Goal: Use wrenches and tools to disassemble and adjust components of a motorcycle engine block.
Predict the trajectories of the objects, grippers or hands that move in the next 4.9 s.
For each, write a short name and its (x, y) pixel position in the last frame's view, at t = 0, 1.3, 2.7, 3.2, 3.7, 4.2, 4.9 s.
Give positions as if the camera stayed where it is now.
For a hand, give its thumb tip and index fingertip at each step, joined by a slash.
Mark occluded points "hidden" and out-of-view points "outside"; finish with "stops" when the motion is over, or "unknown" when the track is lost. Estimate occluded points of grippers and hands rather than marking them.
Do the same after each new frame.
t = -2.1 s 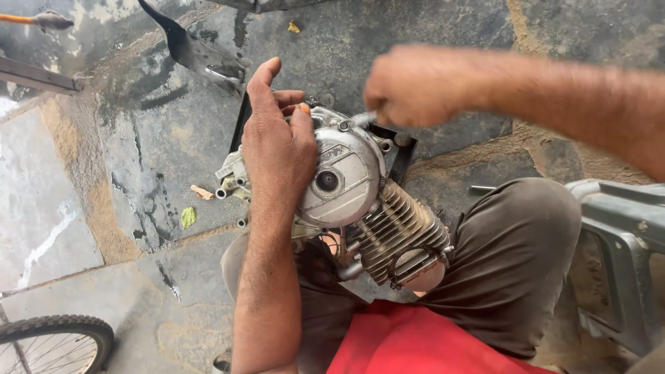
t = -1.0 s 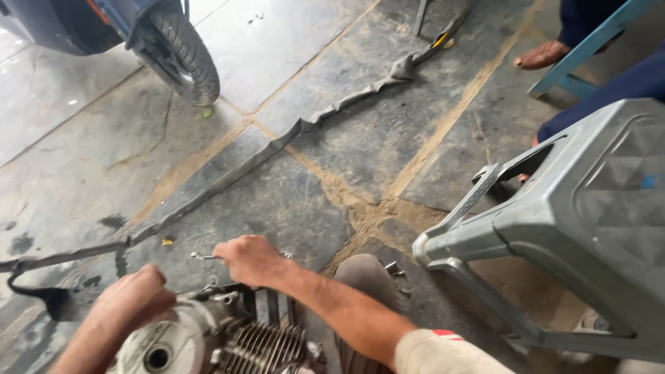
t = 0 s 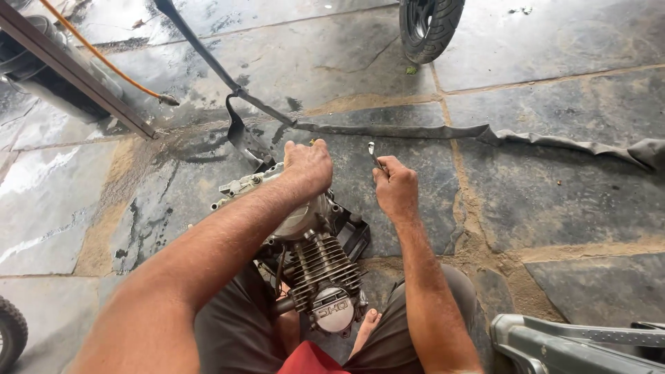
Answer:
silver double-ended ring wrench: (389, 173) (384, 188) (351, 194) (353, 200) (294, 124) (375, 155) (375, 170)
left hand: (317, 175)/(314, 157) (321, 176)/(320, 164) (303, 163)/(305, 170) (302, 172)/(303, 172) (301, 174)/(299, 173) (313, 173)/(311, 170) (319, 179)/(311, 165)
right hand: (375, 170)/(375, 165) (369, 182)/(371, 165) (328, 185)/(323, 175) (328, 192)/(320, 180) (301, 145)/(299, 144) (364, 148)/(366, 137) (360, 161)/(359, 148)

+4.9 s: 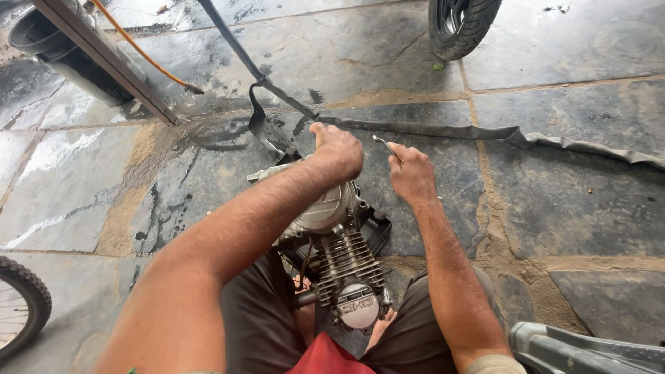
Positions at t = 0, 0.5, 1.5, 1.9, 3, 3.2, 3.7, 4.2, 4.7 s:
silver double-ended ring wrench: (405, 166) (412, 171) (413, 177) (413, 180) (409, 178) (411, 177) (411, 177) (386, 192) (387, 186)
left hand: (348, 172)/(340, 158) (349, 171)/(347, 150) (351, 172)/(351, 154) (349, 175)/(350, 155) (343, 173)/(343, 149) (345, 175)/(345, 154) (343, 170)/(345, 148) (340, 166)/(336, 153) (334, 155)/(332, 160)
right hand: (390, 156)/(391, 143) (399, 160)/(394, 151) (397, 166)/(398, 160) (396, 170)/(399, 158) (393, 170)/(398, 154) (395, 171)/(401, 153) (396, 170)/(402, 151) (372, 181)/(369, 178) (376, 180)/(372, 174)

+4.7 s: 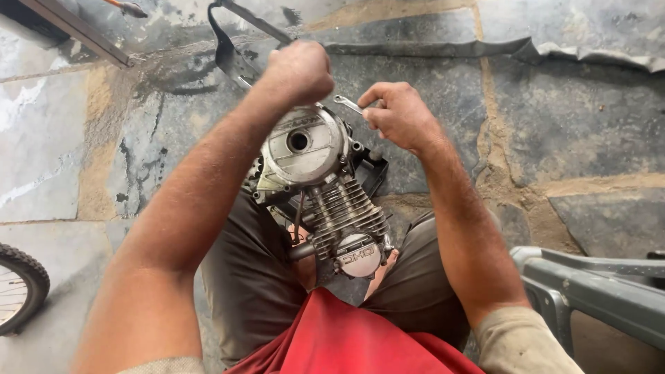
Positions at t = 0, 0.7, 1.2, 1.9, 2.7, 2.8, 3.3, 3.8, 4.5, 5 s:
silver double-ended ring wrench: (382, 121) (383, 106) (392, 40) (411, 68) (406, 71) (406, 71) (408, 100) (410, 111) (389, 115) (385, 127)
left hand: (316, 87)/(314, 94) (316, 105)/(315, 101) (340, 96)/(322, 101) (336, 107)/(335, 84) (332, 112)/(328, 77) (333, 111)/(333, 81) (330, 113)/(333, 87) (336, 108)/(334, 80) (299, 84)/(302, 64) (322, 84)/(322, 89)
right hand: (369, 115)/(364, 107) (360, 125)/(358, 113) (368, 33)/(363, 34) (393, 58)/(395, 46) (384, 74)/(392, 51) (386, 73)/(394, 50) (383, 86)/(383, 68) (385, 103)/(386, 82) (366, 110)/(360, 102) (354, 116)/(347, 108)

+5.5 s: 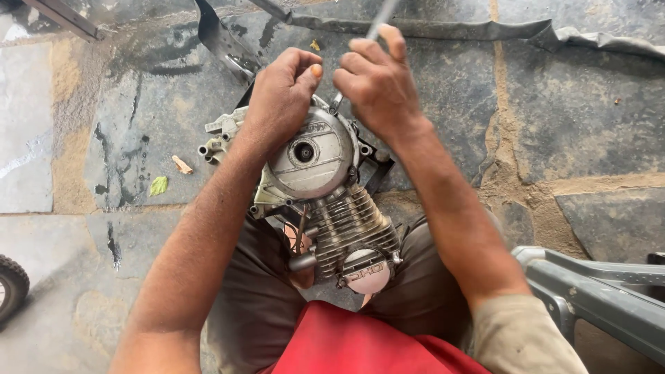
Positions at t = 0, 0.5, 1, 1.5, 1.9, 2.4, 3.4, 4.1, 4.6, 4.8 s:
silver double-ended ring wrench: (364, 50) (415, 49) (406, 83) (410, 79) (405, 82) (406, 82) (410, 84) stops
left hand: (320, 77)/(320, 79) (335, 84)/(324, 87) (325, 113)/(315, 114) (326, 114)/(315, 110) (332, 117)/(320, 114) (332, 118)/(323, 110) (337, 119)/(322, 113) (337, 119)/(323, 114) (335, 120)/(328, 111) (332, 120)/(327, 113)
right hand: (355, 75)/(350, 88) (392, 45)/(401, 14) (398, 69)/(399, 42) (396, 68)/(401, 39) (387, 71)/(392, 43) (388, 75)/(395, 43) stops

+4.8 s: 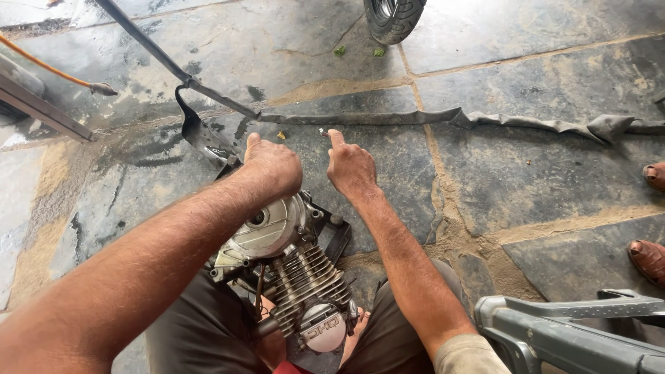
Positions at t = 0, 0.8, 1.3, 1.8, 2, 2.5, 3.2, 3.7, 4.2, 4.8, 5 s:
silver double-ended ring wrench: (346, 159) (349, 165) (353, 164) (352, 166) (352, 167) (352, 167) (349, 180) (363, 183) (334, 198) (327, 205) (332, 203)
left hand: (283, 188)/(279, 182) (290, 186)/(287, 157) (289, 190)/(290, 163) (289, 186)/(291, 159) (287, 186)/(285, 152) (296, 188)/(293, 163) (281, 178)/(286, 172) (280, 171)/(281, 173) (281, 180)/(283, 168) (280, 177)/(289, 169) (282, 175)/(286, 172)
right hand: (330, 151)/(333, 130) (332, 163)/(334, 141) (335, 160)/(338, 138) (332, 164)/(332, 143) (332, 163)/(332, 143) (333, 165)/(336, 147) (319, 172)/(318, 163) (328, 171)/(336, 177) (303, 185)/(306, 185) (296, 191)/(301, 190) (312, 204)/(308, 190)

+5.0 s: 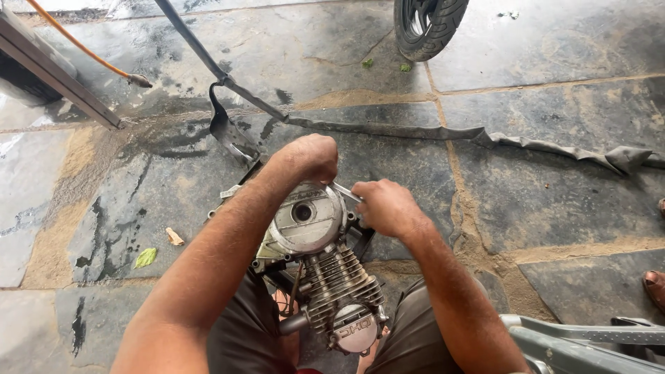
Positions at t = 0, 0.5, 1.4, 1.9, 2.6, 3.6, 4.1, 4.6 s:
silver double-ended ring wrench: (372, 207) (355, 139) (354, 148) (383, 181) (373, 168) (364, 217) (352, 149) (382, 192)
right hand: (353, 207)/(349, 193) (345, 147)/(342, 144) (357, 155)/(353, 162) (374, 171)/(372, 178) (369, 176)/(368, 181) (351, 222)/(359, 204) (352, 147)/(345, 150) (366, 184)/(376, 193)

